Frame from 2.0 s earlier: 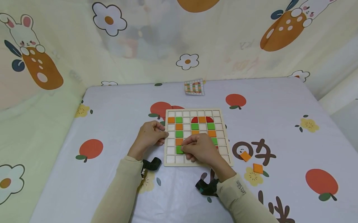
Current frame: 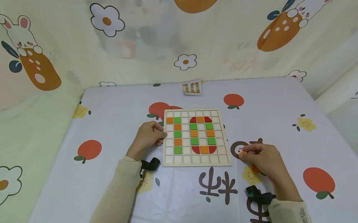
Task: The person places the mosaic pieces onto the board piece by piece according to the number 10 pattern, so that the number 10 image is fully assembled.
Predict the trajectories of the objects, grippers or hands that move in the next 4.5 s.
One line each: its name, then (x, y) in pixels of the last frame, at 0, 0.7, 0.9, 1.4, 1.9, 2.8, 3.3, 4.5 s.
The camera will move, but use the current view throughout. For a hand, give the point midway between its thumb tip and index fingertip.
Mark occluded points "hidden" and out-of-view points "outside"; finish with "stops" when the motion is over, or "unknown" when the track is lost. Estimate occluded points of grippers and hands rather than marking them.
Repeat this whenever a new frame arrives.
orange square mosaic tile: (243, 154) (242, 153) (235, 150) (215, 149) (198, 149) (187, 149) stops
right hand: (244, 152) (245, 149) (240, 146) (221, 145) (205, 145) (193, 145) (194, 146) (252, 157)

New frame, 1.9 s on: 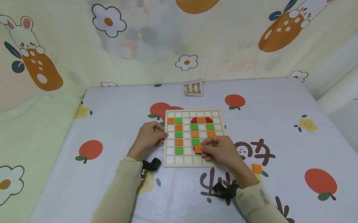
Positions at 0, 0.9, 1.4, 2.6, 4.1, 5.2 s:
orange square mosaic tile: (199, 149) (188, 149) (188, 150) (188, 150) (188, 150) hidden
orange square mosaic tile: (257, 168) (257, 168) (257, 168) (257, 169) (220, 161) (171, 149)
right hand: (206, 145) (194, 146) (195, 146) (253, 158) (225, 157) (180, 146)

